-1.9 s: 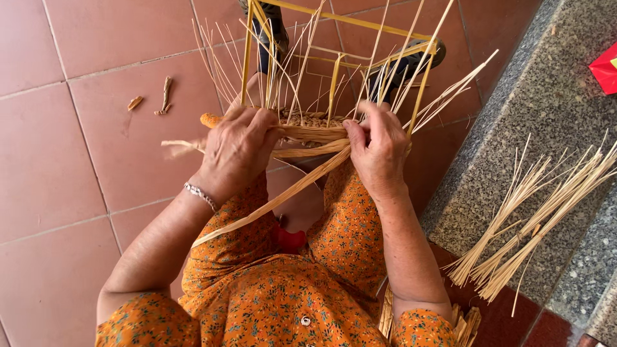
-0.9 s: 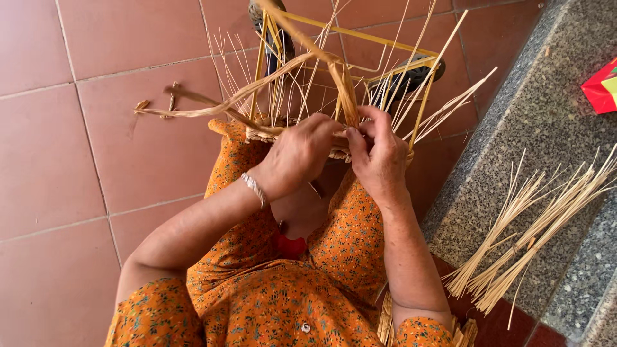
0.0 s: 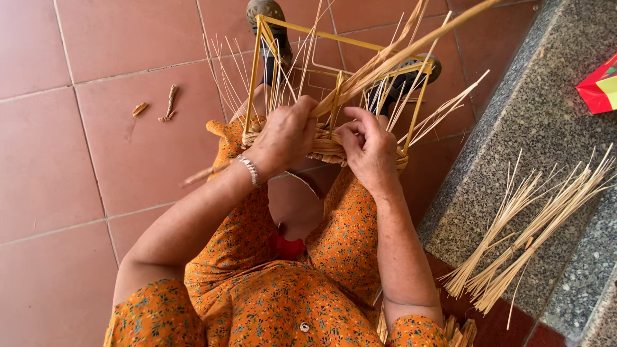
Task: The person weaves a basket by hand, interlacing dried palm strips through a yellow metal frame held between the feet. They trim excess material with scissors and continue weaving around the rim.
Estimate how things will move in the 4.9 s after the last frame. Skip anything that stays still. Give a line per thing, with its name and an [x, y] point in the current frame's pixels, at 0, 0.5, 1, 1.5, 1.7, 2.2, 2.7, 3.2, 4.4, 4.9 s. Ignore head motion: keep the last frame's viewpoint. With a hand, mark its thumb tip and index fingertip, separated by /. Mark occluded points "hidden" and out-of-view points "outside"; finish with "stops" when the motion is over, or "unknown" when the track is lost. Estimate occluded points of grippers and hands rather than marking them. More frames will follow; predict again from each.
woven basket with yellow metal frame: [333, 108] [331, 111] [327, 119] [328, 120] [327, 117] [332, 120] [325, 116] [333, 110] [330, 107] [330, 103]
left hand: [314, 120]/[312, 112] [316, 135]/[313, 138] [285, 168]/[288, 153] [271, 176]/[275, 168] [238, 171]/[247, 171] [163, 129]/[204, 128] [240, 163]/[248, 175] [303, 116]/[300, 119] [265, 134]/[253, 139] [269, 135]/[253, 139]
right hand: [343, 128]/[347, 113] [334, 135]/[343, 118] [344, 129]/[347, 122] [328, 136]/[337, 127] [322, 127]/[335, 123] [435, 138]/[437, 138] [354, 149]/[349, 140] [334, 131]/[337, 127] [322, 119]/[326, 127] [338, 95]/[340, 87]

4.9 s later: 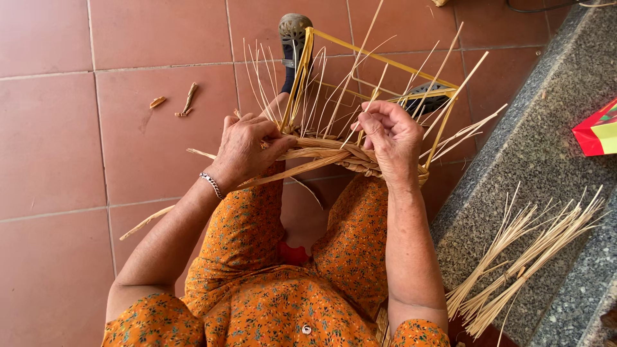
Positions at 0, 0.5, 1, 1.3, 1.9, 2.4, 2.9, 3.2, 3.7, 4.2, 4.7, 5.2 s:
left hand: [291, 144]/[274, 146] [291, 143]/[274, 144] [283, 139]/[270, 138] [280, 149]/[261, 155] [292, 174]/[283, 142] [314, 156]/[321, 142] [328, 118]/[307, 127] [330, 103]/[325, 102] [309, 144]/[314, 119] [281, 146]/[279, 138] [280, 129]/[272, 119] [279, 138]/[283, 131]
right hand: [363, 114]/[366, 107] [377, 111]/[381, 117] [384, 134]/[382, 132] [342, 131]/[347, 137] [334, 130]/[328, 123] [333, 141]/[334, 135] [340, 140]/[338, 138] [343, 139]/[339, 137] [328, 140]/[325, 135] [324, 133]/[331, 137] [324, 131]/[345, 110] [325, 147]/[321, 135]

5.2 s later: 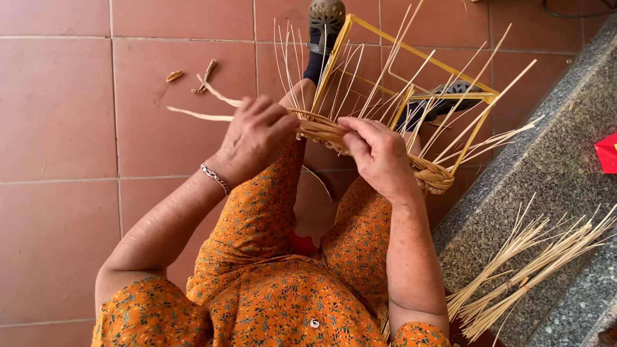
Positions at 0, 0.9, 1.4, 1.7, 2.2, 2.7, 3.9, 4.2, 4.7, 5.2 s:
woven basket with yellow metal frame: [388, 114] [389, 108] [391, 112] [405, 120] [403, 92] [391, 72] [400, 140] [400, 140] [400, 140] [387, 66]
black metal scissors: hidden hidden hidden hidden hidden hidden [371, 247] [366, 244] [417, 230] [354, 118]
left hand: [294, 124]/[300, 116] [326, 126]/[317, 125] [315, 122]/[298, 115] [317, 114]/[308, 122] [310, 56]/[305, 41] [321, 80]/[321, 70] [281, 72]/[284, 74] [267, 65]/[267, 68] [299, 71]/[302, 73] [313, 72]/[319, 76]
right hand: [343, 137]/[340, 124] [340, 118]/[342, 114] [358, 130]/[353, 121] [467, 180]/[469, 175] [431, 161]/[465, 152] [443, 143]/[479, 129] [375, 259]/[379, 255] [358, 249]/[369, 247] [413, 220]/[421, 219] [377, 133]/[343, 116]

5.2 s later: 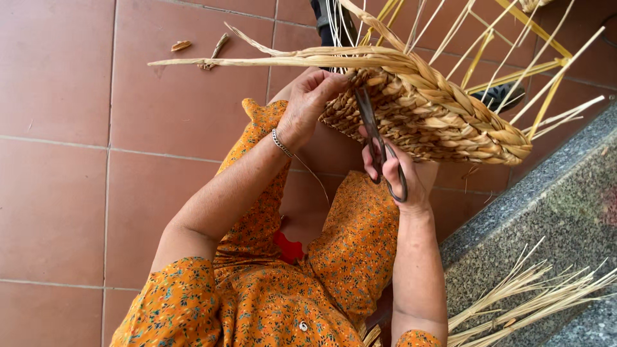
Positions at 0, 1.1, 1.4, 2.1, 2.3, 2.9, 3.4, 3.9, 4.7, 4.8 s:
woven basket with yellow metal frame: [424, 96] [406, 150] stops
black metal scissors: [375, 140] [339, 177] [320, 193] [308, 208] [311, 216] [311, 216] [311, 216] [311, 216] [311, 216] [311, 209]
long dried palm strip: hidden hidden hidden hidden hidden outside [376, 281] [370, 243] [304, 192] [299, 196]
left hand: [339, 78]/[345, 82] [308, 85]/[309, 99] [331, 120]/[330, 118] [311, 86]/[314, 57] [296, 86]/[301, 68] [296, 106]/[299, 102] [386, 244]/[389, 237] [374, 209]/[376, 208] [292, 138]/[299, 142] [291, 140]/[296, 142]
right hand: [397, 167]/[362, 132] [327, 176]/[334, 165] [308, 202]/[322, 192] [297, 203]/[303, 189] [338, 230]/[345, 224] [378, 343]/[384, 343] [379, 253]/[383, 255] [371, 222]/[372, 217] [316, 193]/[323, 192] [309, 205]/[319, 197]

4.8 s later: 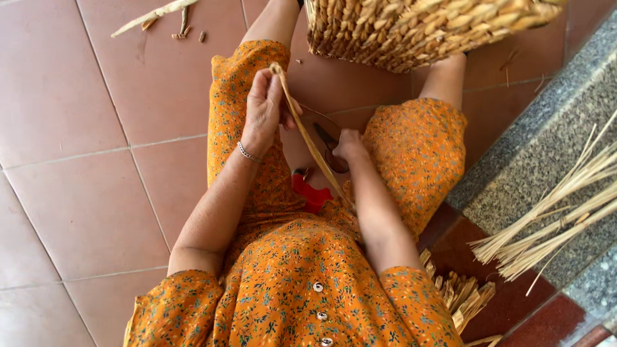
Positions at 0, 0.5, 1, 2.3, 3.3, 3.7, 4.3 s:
black metal scissors: [331, 149] [333, 136] [365, 115] [353, 154] [351, 152] [383, 113] [332, 126]
long dried palm strip: [308, 137] [323, 134] [339, 134] [352, 132] [352, 141] [325, 154] [265, 104]
left hand: [280, 77]/[288, 78] [310, 95]/[313, 94] [323, 97]/[323, 93] [343, 111]/[345, 109] [343, 119]/[349, 121] [285, 78]/[288, 87] [181, 33]/[188, 33]
right hand: [330, 147]/[338, 135] [332, 138]/[338, 132] [359, 121]/[363, 96] [344, 161]/[367, 119] [342, 159]/[362, 111] [376, 109]/[367, 109] [331, 136]/[339, 118]

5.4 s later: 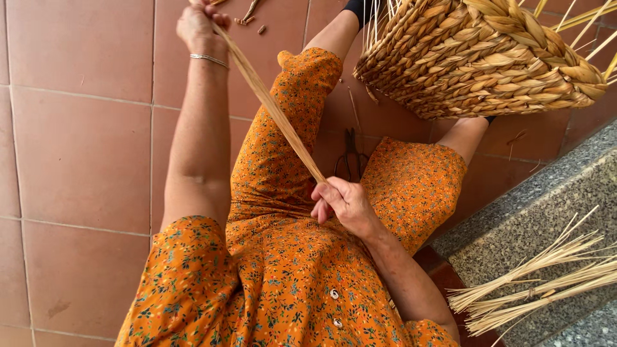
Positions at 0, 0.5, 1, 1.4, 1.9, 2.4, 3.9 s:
woven basket with yellow metal frame: [477, 58] [477, 58] [494, 38] [493, 66] [471, 95] [476, 99] [470, 106]
long dried palm strip: [272, 108] [181, 55] [254, 34] [343, 9] [299, 56] [302, 73] [339, 109]
right hand: [320, 187]/[316, 200] [372, 150]/[380, 138] outside [449, 44]/[453, 50] [394, 117]/[408, 114] [402, 110]/[410, 112] [399, 76]/[401, 74]

